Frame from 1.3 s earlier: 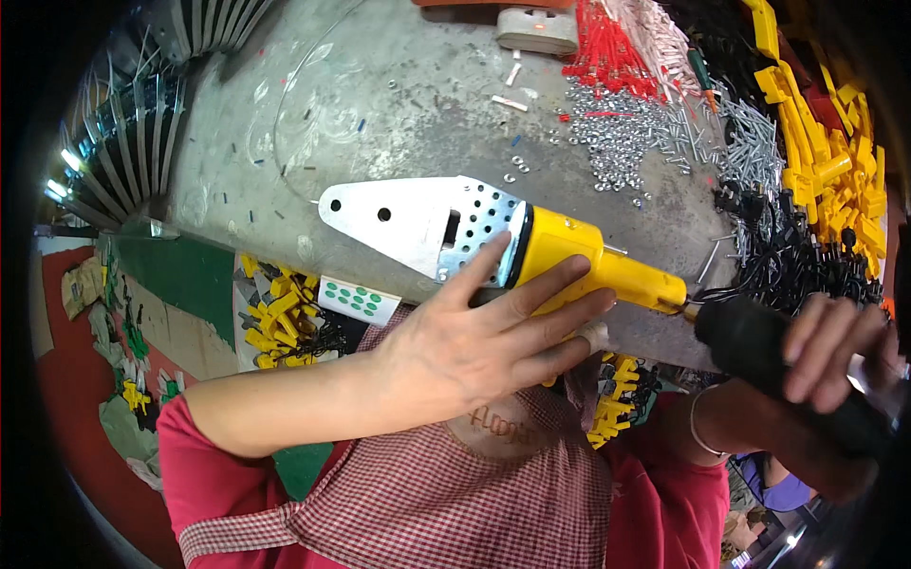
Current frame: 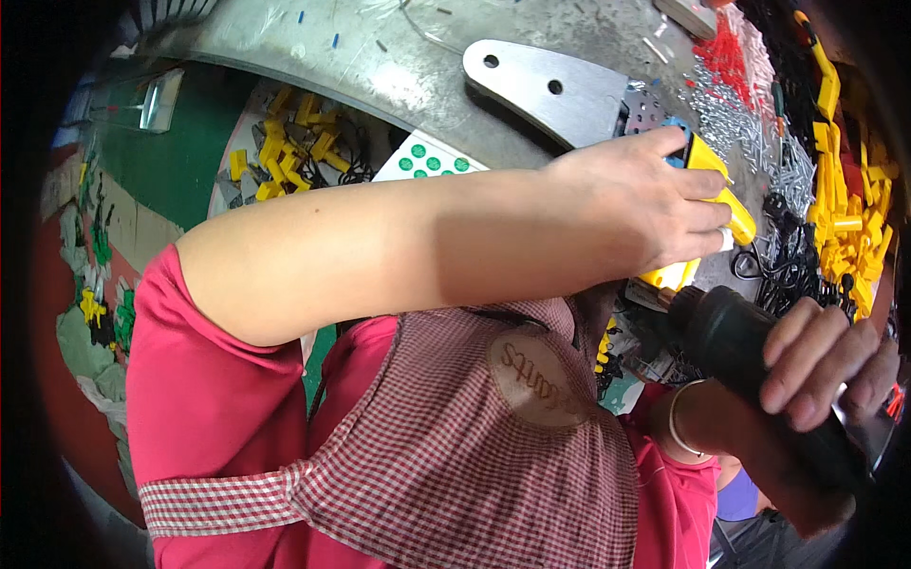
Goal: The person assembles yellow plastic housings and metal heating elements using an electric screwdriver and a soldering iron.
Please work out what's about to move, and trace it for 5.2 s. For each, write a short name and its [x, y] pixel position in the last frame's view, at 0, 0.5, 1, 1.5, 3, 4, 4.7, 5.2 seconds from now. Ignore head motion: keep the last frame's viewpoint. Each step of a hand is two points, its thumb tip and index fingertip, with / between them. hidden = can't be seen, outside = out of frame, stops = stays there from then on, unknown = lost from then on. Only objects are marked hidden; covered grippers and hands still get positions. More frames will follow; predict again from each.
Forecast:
yellow plastic housing with metal heating plate: [672, 145] [681, 150] [673, 147] [662, 153] [643, 209] [646, 212] [636, 207] [655, 204]
black electric screwdriver: [762, 373] [775, 356] [763, 363] [767, 364] [770, 309] [769, 289] [746, 329] [746, 325]
left hand: [663, 247]/[708, 234] [689, 254]/[700, 240] [684, 254]/[699, 242] [678, 265]/[692, 247] [609, 240]/[657, 157] [612, 241]/[657, 161] [610, 235]/[652, 153] [630, 211]/[667, 132]
right hand: [855, 440]/[853, 408] [833, 520]/[868, 403] [799, 526]/[853, 420] [785, 484]/[834, 430] [820, 346]/[818, 307] [826, 328]/[819, 287] [801, 371]/[800, 331] [796, 361]/[795, 325]

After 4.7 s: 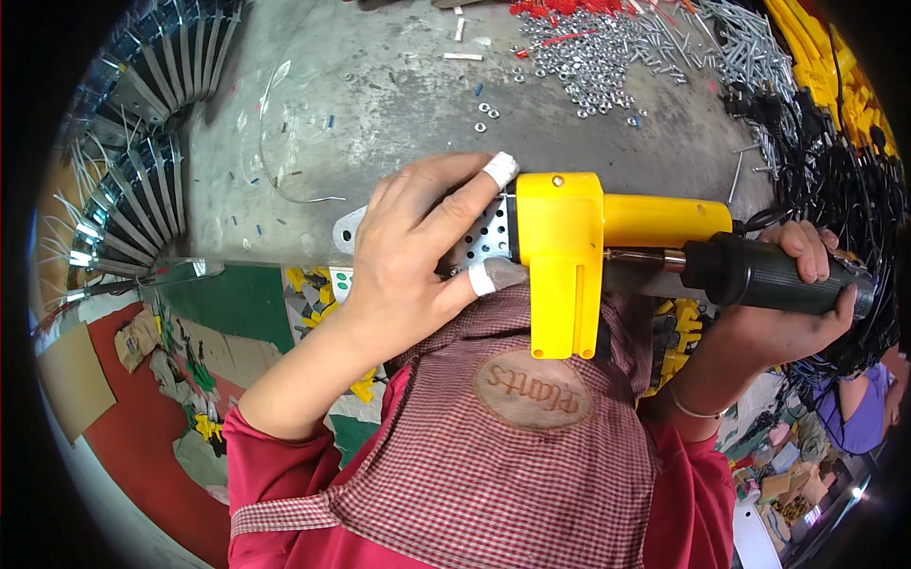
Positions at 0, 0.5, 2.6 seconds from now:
left hand: [514, 265]/[505, 167] [507, 241]/[497, 140] [490, 266]/[483, 248]

